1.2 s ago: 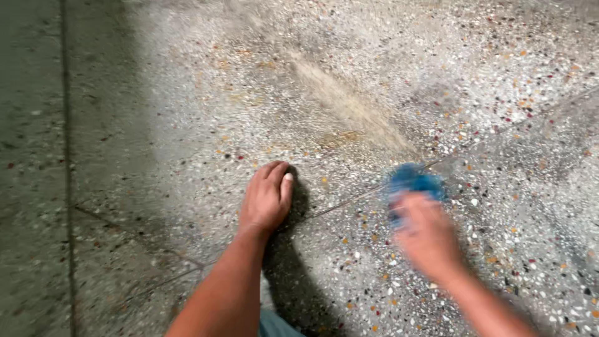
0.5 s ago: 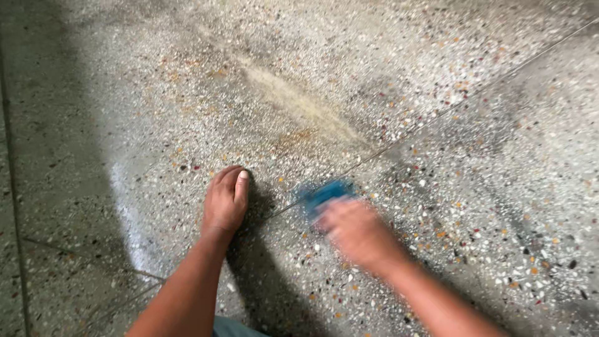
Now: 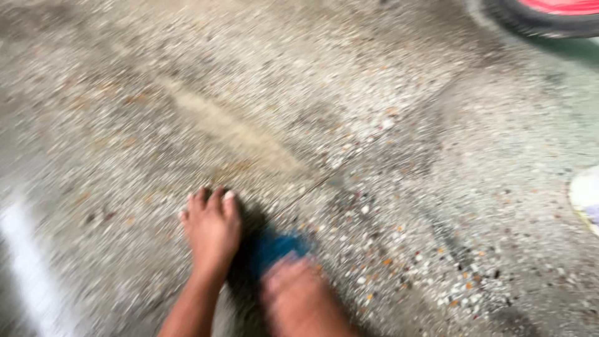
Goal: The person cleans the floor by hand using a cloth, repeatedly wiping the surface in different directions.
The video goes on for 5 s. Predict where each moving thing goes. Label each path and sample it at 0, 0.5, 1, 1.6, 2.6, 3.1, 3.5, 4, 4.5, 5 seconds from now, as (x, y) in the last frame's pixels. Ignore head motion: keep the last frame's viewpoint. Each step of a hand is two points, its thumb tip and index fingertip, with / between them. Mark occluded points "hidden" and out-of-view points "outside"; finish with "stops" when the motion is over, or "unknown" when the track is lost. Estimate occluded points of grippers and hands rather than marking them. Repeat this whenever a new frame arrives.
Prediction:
blue cloth: (278, 252) (395, 159) (329, 210) (403, 155) (364, 149) (394, 191) (312, 170) (503, 188) (362, 219) (280, 180)
left hand: (228, 198)/(218, 190) (241, 202)/(231, 187) (237, 202)/(225, 187) (245, 206)/(238, 192) (252, 202)/(239, 188) (253, 202)/(240, 190) (256, 201)/(249, 192) (264, 205)/(249, 190) (258, 202)/(248, 192) (251, 196)/(245, 190)
right hand: (292, 282)/(285, 268) (386, 186)/(384, 174) (318, 246)/(325, 221) (388, 178)/(394, 163) (356, 174)/(362, 157) (374, 207)/(389, 190) (323, 199)/(323, 178) (480, 197)/(503, 189) (342, 251)/(358, 225) (295, 210)/(292, 195)

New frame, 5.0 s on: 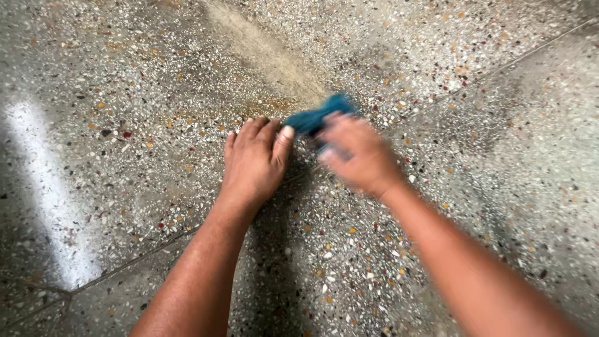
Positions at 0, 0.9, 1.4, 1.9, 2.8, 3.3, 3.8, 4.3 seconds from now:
blue cloth: (322, 120) (443, 213) (367, 231) (367, 231) (367, 231) (366, 235) (363, 229) (446, 154)
left hand: (289, 131)/(275, 122) (299, 148)/(280, 123) (302, 149)/(287, 121) (310, 157)/(297, 121) (350, 171)/(336, 135) (358, 193)/(366, 163) (383, 159)/(377, 139) (542, 50)/(547, 4)
right hand: (329, 159)/(328, 140) (403, 234)/(430, 217) (508, 195)/(516, 185) outside outside outside (565, 328)/(586, 322) (449, 158)/(499, 77)

